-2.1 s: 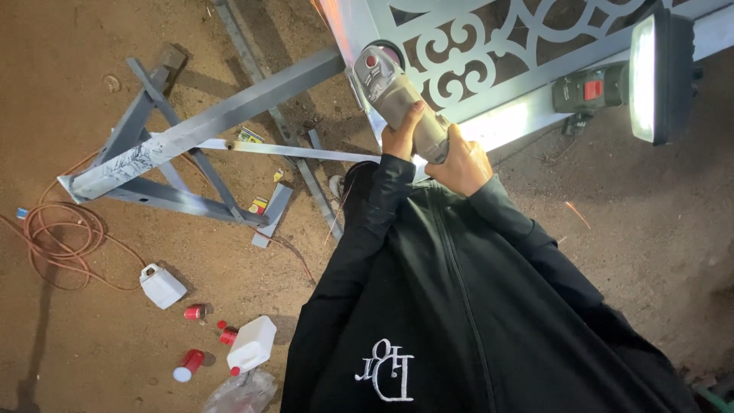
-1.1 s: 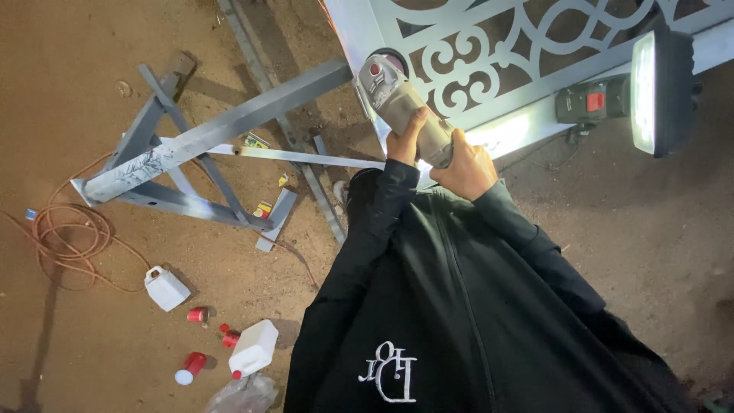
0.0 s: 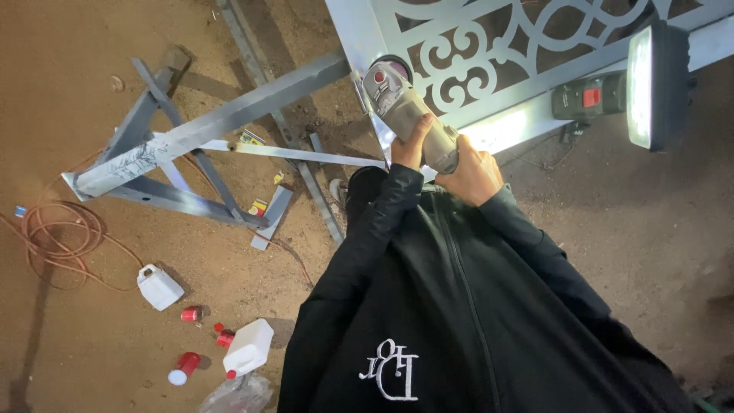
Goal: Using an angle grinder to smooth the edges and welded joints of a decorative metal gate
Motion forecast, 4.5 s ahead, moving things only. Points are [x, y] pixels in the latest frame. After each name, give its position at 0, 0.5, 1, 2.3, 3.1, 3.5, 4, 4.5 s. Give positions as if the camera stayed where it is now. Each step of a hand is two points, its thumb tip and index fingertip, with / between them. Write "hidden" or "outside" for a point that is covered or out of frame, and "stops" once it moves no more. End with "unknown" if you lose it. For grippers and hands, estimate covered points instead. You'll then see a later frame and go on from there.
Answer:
beige angle grinder: [406, 112] [448, 166] [452, 175] [426, 119] [427, 127] [428, 128] [426, 130] [428, 137]
left hand: [432, 115]/[415, 128] [480, 189]/[455, 177] [493, 163]/[486, 150] [456, 111]/[440, 101] [456, 120]/[439, 113] [454, 118]/[438, 115] [457, 121]/[441, 115] [460, 128]/[444, 118]
right hand: [425, 178]/[455, 150] [464, 233]/[483, 192] [496, 220]/[492, 195] [464, 173]/[467, 133] [465, 182]/[469, 141] [462, 181]/[468, 140] [464, 183]/[470, 143] [467, 189]/[471, 149]

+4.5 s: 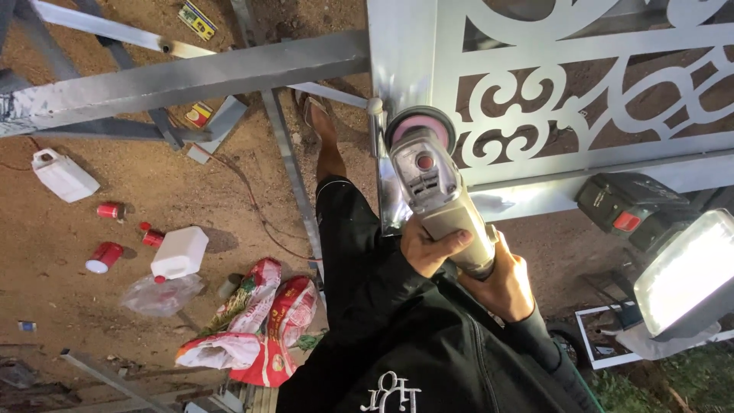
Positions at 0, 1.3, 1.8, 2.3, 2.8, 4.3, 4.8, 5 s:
beige angle grinder: [440, 203] [436, 210] [415, 227] [399, 246] [393, 231] [386, 227] [383, 217] [391, 224]
left hand: [485, 236]/[470, 204] [483, 245]/[466, 215] [456, 251]/[433, 231] [435, 265]/[433, 250] [437, 252]/[414, 242] [440, 261]/[379, 241] [444, 251]/[386, 247] [447, 256]/[395, 244]
right hand: [459, 275]/[481, 230] [450, 284]/[475, 237] [436, 297]/[455, 247] [416, 315]/[436, 265] [415, 302]/[424, 253] [426, 293]/[400, 259] [419, 290]/[397, 266] [425, 297]/[402, 277]

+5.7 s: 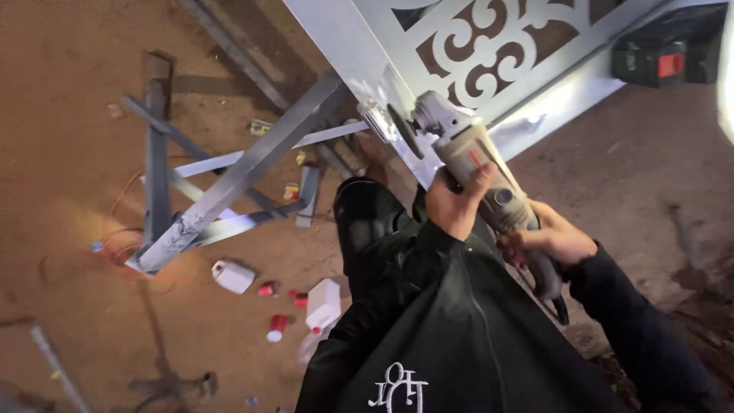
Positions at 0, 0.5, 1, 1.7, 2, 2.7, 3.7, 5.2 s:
beige angle grinder: [474, 163] [459, 156] [457, 154] [457, 154] [468, 178] [462, 183] [426, 180] [425, 212]
left hand: [496, 169]/[467, 177] [472, 155]/[457, 164] [473, 153]/[456, 159] [471, 150]/[455, 159] [485, 174]/[467, 180] [477, 190]/[468, 188] [461, 199]/[448, 191] [460, 242]/[456, 215]
right hand: [503, 249]/[497, 229] [491, 228]/[489, 217] [486, 227]/[484, 216] [484, 226]/[480, 213] [494, 251]/[492, 237] [485, 260]/[484, 242] [451, 255]/[469, 214] [454, 282]/[473, 241]

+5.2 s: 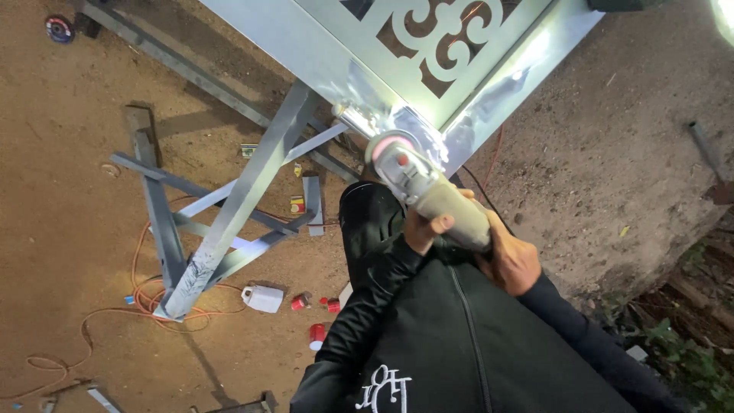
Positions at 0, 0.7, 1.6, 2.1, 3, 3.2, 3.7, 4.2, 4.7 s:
beige angle grinder: [428, 192] [433, 208] [459, 172] [463, 155] [435, 137] [480, 161] [486, 158] [458, 133] [461, 144]
left hand: [469, 214]/[459, 188] [461, 228]/[451, 216] [496, 185]/[492, 173] [499, 168]/[487, 170] [465, 135]/[448, 120] [498, 163]/[493, 163] [496, 157]/[491, 156] [471, 141]/[437, 123] [475, 146]/[471, 130]
right hand: [474, 256]/[484, 209] [471, 287]/[484, 239] [510, 236]/[516, 189] [515, 215]/[522, 167] [488, 197]/[503, 145] [520, 219]/[533, 176] [527, 210]/[541, 171] [507, 186]/[526, 136] [515, 185]/[528, 138]

